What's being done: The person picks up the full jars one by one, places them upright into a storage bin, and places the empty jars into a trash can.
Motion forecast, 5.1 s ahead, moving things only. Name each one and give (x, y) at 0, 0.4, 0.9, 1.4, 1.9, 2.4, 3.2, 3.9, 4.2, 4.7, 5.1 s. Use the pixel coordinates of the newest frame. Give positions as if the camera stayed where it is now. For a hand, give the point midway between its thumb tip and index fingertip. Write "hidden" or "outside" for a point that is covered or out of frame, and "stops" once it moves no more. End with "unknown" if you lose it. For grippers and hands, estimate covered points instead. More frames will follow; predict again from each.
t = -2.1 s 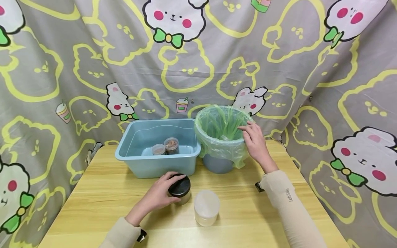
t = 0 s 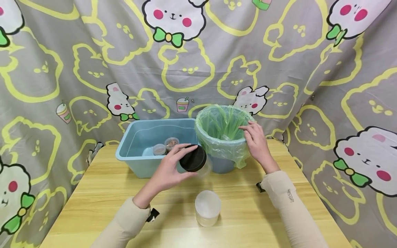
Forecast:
clear jar with black lid: (197, 161) (201, 136) (211, 121) (216, 124) (218, 129) (220, 130) (216, 135) stops
left hand: (197, 161) (200, 137) (211, 121) (218, 124) (222, 128) (222, 128) (223, 131) (226, 167) (227, 192) (225, 204) (222, 211)

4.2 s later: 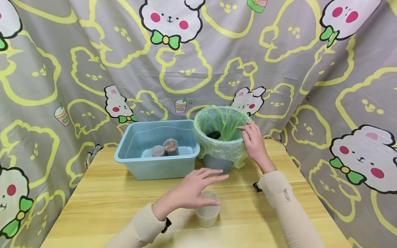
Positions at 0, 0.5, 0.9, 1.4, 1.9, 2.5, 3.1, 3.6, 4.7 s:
clear jar with translucent lid: (207, 209) (207, 209) (209, 210) (210, 209) (213, 205) (217, 188) (221, 172) (220, 163) (216, 160)
left hand: (225, 191) (223, 204) (221, 211) (216, 214) (220, 208) (223, 189) (225, 173) (223, 163) (220, 160)

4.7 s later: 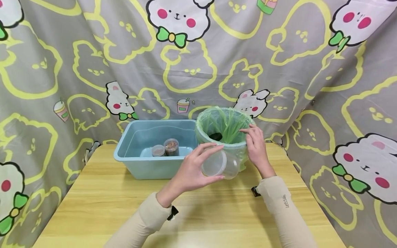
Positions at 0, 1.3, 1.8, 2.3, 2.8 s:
clear jar with translucent lid: (220, 163) (214, 133) (220, 128) (222, 133) (229, 139)
left hand: (224, 163) (210, 129) (222, 123) (226, 131) (225, 133)

